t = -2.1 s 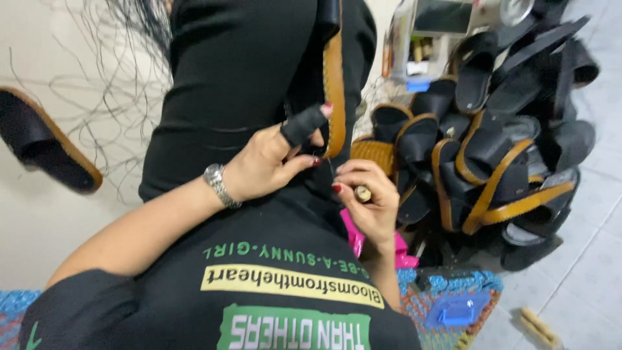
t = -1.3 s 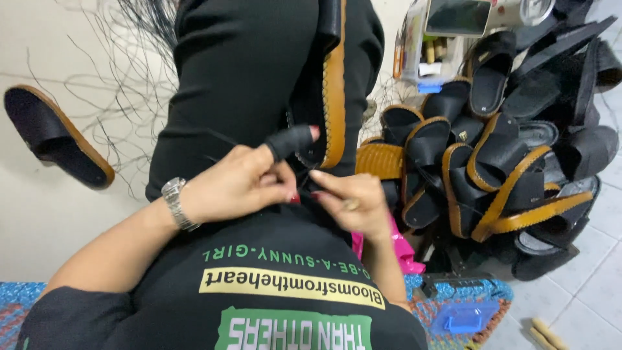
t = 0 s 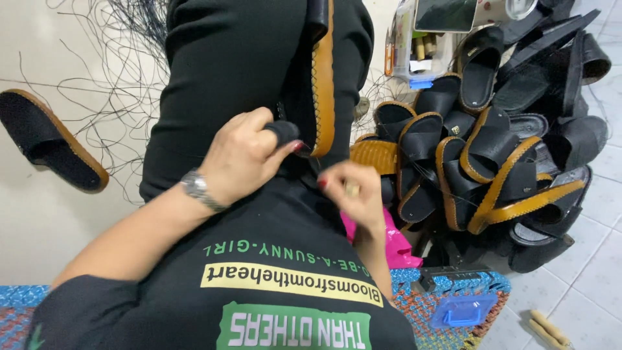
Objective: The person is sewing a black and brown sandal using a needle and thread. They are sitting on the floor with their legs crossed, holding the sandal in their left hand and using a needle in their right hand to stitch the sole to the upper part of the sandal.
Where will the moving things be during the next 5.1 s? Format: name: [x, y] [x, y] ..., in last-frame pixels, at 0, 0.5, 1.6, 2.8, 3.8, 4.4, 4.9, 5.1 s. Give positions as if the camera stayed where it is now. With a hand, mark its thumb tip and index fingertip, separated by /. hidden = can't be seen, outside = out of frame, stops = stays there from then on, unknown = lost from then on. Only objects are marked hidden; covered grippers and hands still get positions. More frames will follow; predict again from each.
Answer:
wooden-handled sewing awl: [352, 190] [344, 179] [327, 171] [361, 193] [511, 198] [340, 168] [332, 169] [331, 168]
black stitching thread: [311, 165] hidden [302, 159] [321, 172] [240, 128] [300, 154] [227, 133] [245, 147]
right hand: [316, 176]/[316, 173] [351, 176]/[332, 154] [325, 173]/[320, 150] [327, 198]/[333, 197] [493, 164]/[509, 157] [310, 158]/[312, 162] [341, 181]/[323, 156] [336, 173]/[317, 150]

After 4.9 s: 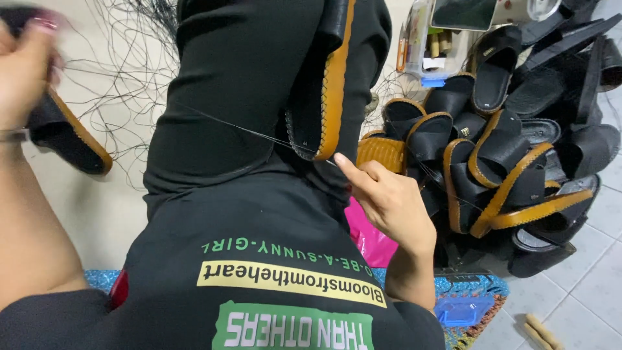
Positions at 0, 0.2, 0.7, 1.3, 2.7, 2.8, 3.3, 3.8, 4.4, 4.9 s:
black sandal with tan sole: [323, 73] [323, 73] [332, 74] [329, 73] [318, 80] [314, 78] [323, 78] [306, 71] [298, 97] [302, 98]
wooden-handled sewing awl: [348, 173] [347, 171] [340, 175] [336, 169] [330, 172] [357, 192] [382, 197] [437, 200] [305, 175] [294, 163]
black stitching thread: [238, 128] [259, 146] [318, 162] [314, 161] [309, 165] [333, 177] [337, 179] [358, 182] [204, 135] [204, 135]
left hand: [69, 41]/[75, 52] [211, 100]/[149, 70] [311, 164]/[296, 138] [313, 164]/[311, 121] [291, 176]/[299, 165] [292, 178]/[304, 157] [320, 173]/[307, 140] [308, 174]/[268, 167] [287, 171]/[253, 174] [287, 168]/[256, 173]
right hand: [356, 185]/[340, 160] [351, 176]/[333, 153] [345, 177]/[329, 155] [343, 177]/[327, 156] [353, 191]/[328, 167] [382, 214]/[351, 173] [350, 189]/[351, 189] [433, 201]/[438, 178] [311, 177]/[291, 156] [300, 165]/[281, 148]

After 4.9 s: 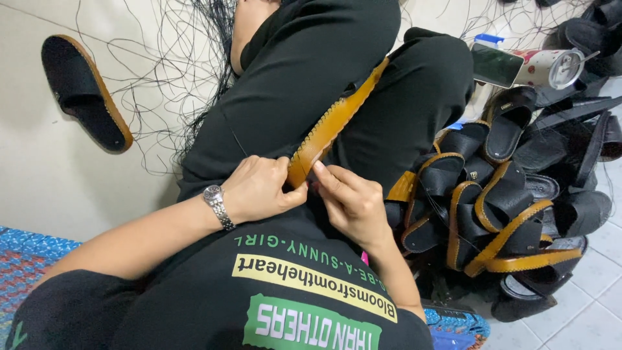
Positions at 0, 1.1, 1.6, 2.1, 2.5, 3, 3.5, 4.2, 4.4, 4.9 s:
black sandal with tan sole: [335, 122] [330, 122] [344, 125] [338, 132] [325, 132] [332, 127] [333, 131] [340, 140] [325, 129] [345, 139]
wooden-handled sewing awl: [319, 182] [307, 174] [334, 182] [327, 186] [352, 218] [367, 207] [368, 199] [381, 220] [524, 307] [365, 214]
black stitching thread: [235, 136] [235, 136] [285, 175] [299, 165] [320, 182] [323, 183] [325, 184] [347, 207] [354, 198] [296, 151]
left hand: [309, 184]/[276, 182] [303, 181]/[274, 175] [274, 180]/[279, 160] [302, 185]/[293, 168] [294, 170]/[275, 149] [301, 170]/[292, 156] [307, 178]/[301, 145] [324, 198]/[315, 175] [302, 186]/[286, 164] [240, 102]/[231, 55]
right hand: [323, 184]/[311, 165] [309, 180]/[305, 161] [330, 190]/[330, 173] [321, 191]/[324, 174] [347, 225]/[343, 196] [341, 199]/[349, 185] [339, 201]/[338, 200] [391, 225]/[399, 209] [586, 340]/[554, 328] [342, 207]/[350, 187]

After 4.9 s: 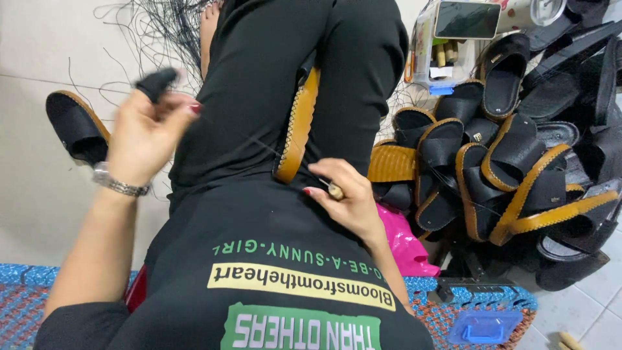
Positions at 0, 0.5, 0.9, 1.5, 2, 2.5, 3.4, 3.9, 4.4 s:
black sandal with tan sole: [298, 122] [294, 113] [292, 115] [295, 120] [297, 113] [295, 123] [292, 119] [284, 106] [278, 114]
wooden-handled sewing awl: [334, 191] [317, 180] [303, 178] [290, 171] [285, 169] [295, 171] [286, 174] [317, 173] [403, 215]
black stitching thread: [262, 146] [293, 156] [202, 157] [202, 157] [202, 157] [252, 163] [266, 163] [283, 163] [318, 184]
left hand: [193, 109]/[172, 68] [289, 172]/[268, 149] [284, 174]/[265, 163] [282, 176]/[265, 174] [281, 180]/[266, 172] [233, 172]/[232, 163] [271, 174]/[248, 163] [254, 156]/[249, 160] [263, 162]/[240, 131]
right hand: [312, 188]/[314, 167] [320, 182]/[308, 159] [310, 181]/[292, 160] [292, 173]/[286, 153] [291, 172]/[272, 149] [295, 176]/[281, 148] [290, 180]/[281, 163] [325, 176]/[313, 166] [467, 223]/[465, 228]

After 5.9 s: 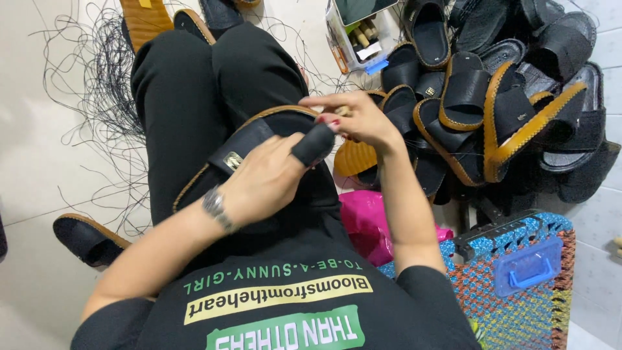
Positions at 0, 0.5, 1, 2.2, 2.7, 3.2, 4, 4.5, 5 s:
black sandal with tan sole: [248, 156] [246, 98] [241, 123] [271, 107] [269, 107] [267, 108] [250, 118] [249, 124] [239, 124]
wooden-handled sewing awl: [342, 111] [342, 121] [267, 124] [309, 149] [302, 148] [293, 143] [293, 153] [340, 185] [318, 176]
black stitching thread: hidden hidden hidden hidden hidden hidden [275, 153] [314, 168] [292, 174]
left hand: [305, 164]/[306, 168] [119, 263]/[100, 217] [82, 184]/[46, 196] [283, 150]/[267, 123] [284, 140]/[263, 136] [282, 138]/[263, 128] [256, 171]/[260, 156] [264, 168]/[261, 144] [264, 159]/[263, 154]
right hand: [316, 116]/[305, 101] [319, 111]/[309, 81] [240, 136]/[236, 95] [320, 155]/[288, 135] [308, 148]/[279, 137] [291, 145]/[277, 134] [298, 158]/[291, 152] [336, 194]/[320, 164] [290, 193]/[294, 186]

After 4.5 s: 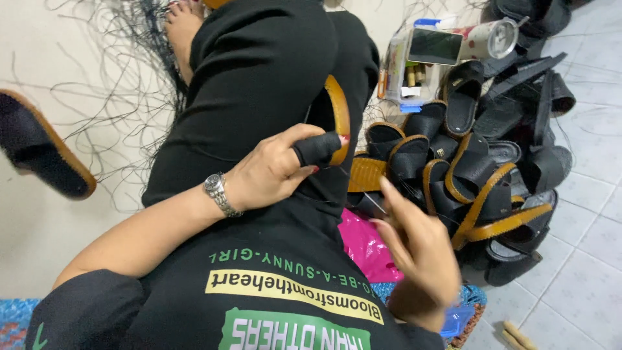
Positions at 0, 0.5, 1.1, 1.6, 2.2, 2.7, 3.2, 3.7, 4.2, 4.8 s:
black sandal with tan sole: [331, 119] [320, 112] [324, 108] [312, 108] [312, 108] [312, 108] [312, 108] [322, 107] [325, 114] [318, 115]
wooden-handled sewing awl: [389, 217] [363, 196] [395, 185] [382, 204] [349, 177] [344, 198] [347, 169] [361, 172] [346, 166] [333, 177]
black stitching thread: [357, 185] [324, 176] [356, 173] [279, 140] [305, 158] [304, 178] [310, 167] [316, 157] [318, 161] [296, 161]
left hand: [315, 166]/[330, 142] [318, 156]/[318, 150] [326, 156]/[323, 148] [216, 115]/[203, 126] [302, 156]/[270, 167] [304, 133]/[301, 145] unknown
right hand: [378, 223]/[378, 189] [326, 199]/[332, 195] [369, 179]/[369, 177] [396, 187]/[425, 180] [319, 168]/[325, 163] [311, 183]/[309, 183] [349, 172]/[333, 152] [360, 185]/[339, 147] [343, 172]/[332, 149] [331, 188]/[333, 174]

